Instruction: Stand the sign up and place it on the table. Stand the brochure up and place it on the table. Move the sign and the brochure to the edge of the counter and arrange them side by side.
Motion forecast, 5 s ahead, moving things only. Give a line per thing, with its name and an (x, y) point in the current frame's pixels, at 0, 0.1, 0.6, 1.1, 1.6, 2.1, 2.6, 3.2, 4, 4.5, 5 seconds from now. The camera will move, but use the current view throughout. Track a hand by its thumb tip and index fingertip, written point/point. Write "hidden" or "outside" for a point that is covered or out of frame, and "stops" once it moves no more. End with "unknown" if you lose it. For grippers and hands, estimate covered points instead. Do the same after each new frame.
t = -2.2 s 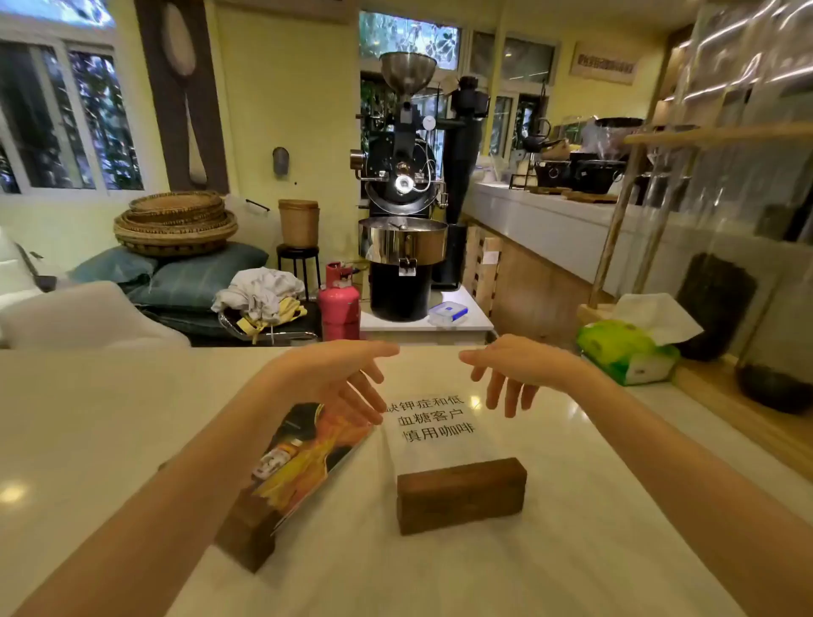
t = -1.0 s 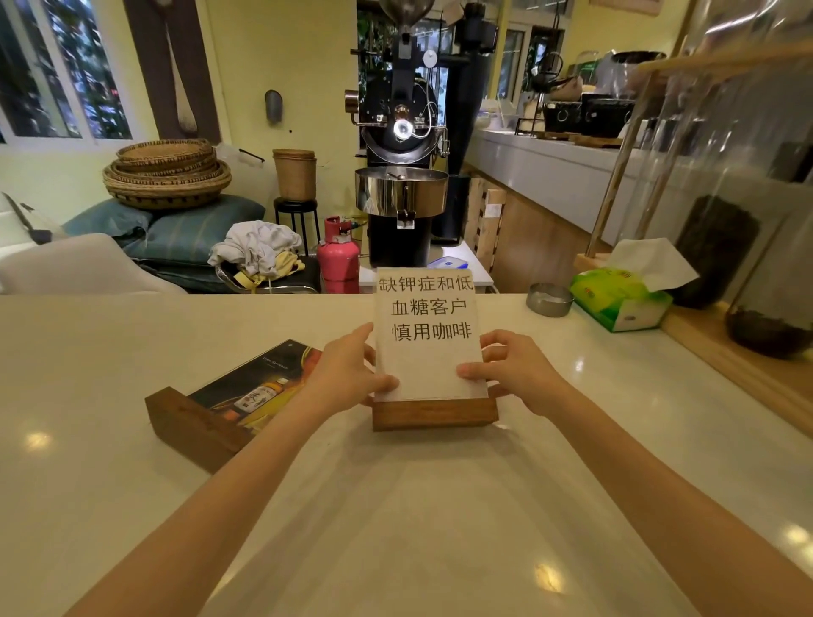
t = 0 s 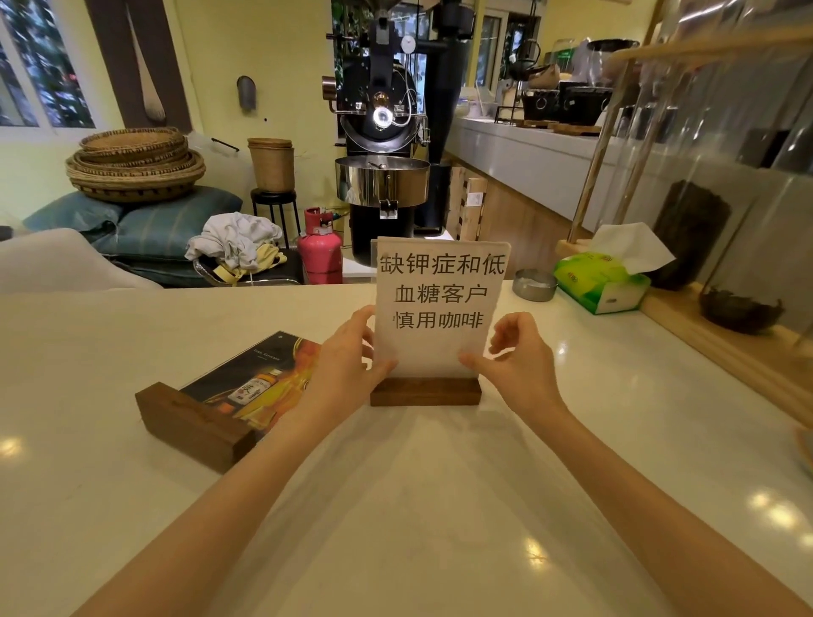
white text sign with wooden base: (436, 322) (434, 322) (437, 322) (437, 322) (437, 322) (437, 322) (437, 322) (436, 323) (460, 323) (582, 321) (694, 327)
colorful bottle brochure with wooden base: (238, 397) (238, 397) (238, 397) (229, 394) (244, 336) (250, 317) (244, 325) (247, 327) (300, 317) (466, 293) (600, 281)
left hand: (396, 355)/(382, 303) (392, 359)/(381, 320) (254, 352)/(255, 336) (240, 378)/(236, 364) (253, 334)/(247, 296) (271, 328)/(261, 287) (266, 334)/(250, 294) (287, 370)/(242, 291) (335, 363)/(283, 286) (470, 339)/(423, 267) (593, 333)/(546, 260)
right hand: (461, 349)/(493, 330) (467, 347)/(493, 342) (301, 386)/(303, 395) (272, 404)/(286, 401) (287, 355)/(308, 333) (293, 359)/(302, 327) (291, 366)/(300, 334) (459, 364)/(476, 345) (483, 346)/(475, 314) (608, 346)/(606, 314) (724, 360)/(729, 333)

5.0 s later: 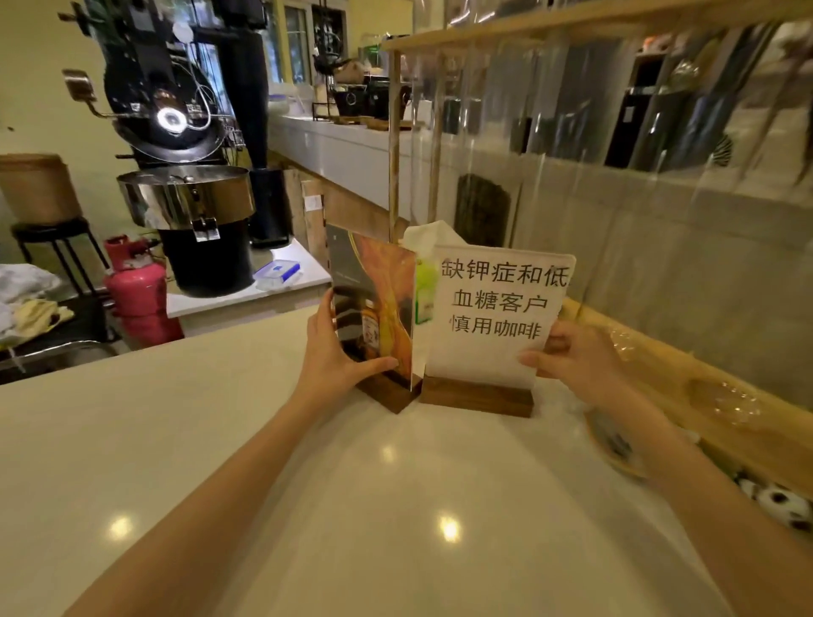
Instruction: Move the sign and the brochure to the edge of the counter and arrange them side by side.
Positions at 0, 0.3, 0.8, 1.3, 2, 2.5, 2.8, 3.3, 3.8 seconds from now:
white text sign with wooden base: (492, 329) (532, 326) (561, 324) (572, 324) stops
colorful bottle brochure with wooden base: (375, 315) (419, 304) (459, 292) (480, 281) (484, 281) (486, 276) (483, 277) (490, 271) (493, 271)
left hand: (399, 362)/(338, 286) (436, 346)/(384, 276) (474, 331)/(427, 261) (495, 322)/(451, 257) (495, 334)/(462, 280) (480, 334)/(476, 331) (479, 338)/(469, 329) (487, 338)/(478, 323) (493, 336)/(491, 327)
right hand: (519, 359)/(516, 334) (554, 358)/(559, 335) (585, 355)/(590, 335) (591, 353)/(600, 334) (597, 310)/(616, 280) (506, 223)/(513, 219) (506, 245)/(511, 239) (518, 231)/(515, 230) (514, 225)/(528, 223)

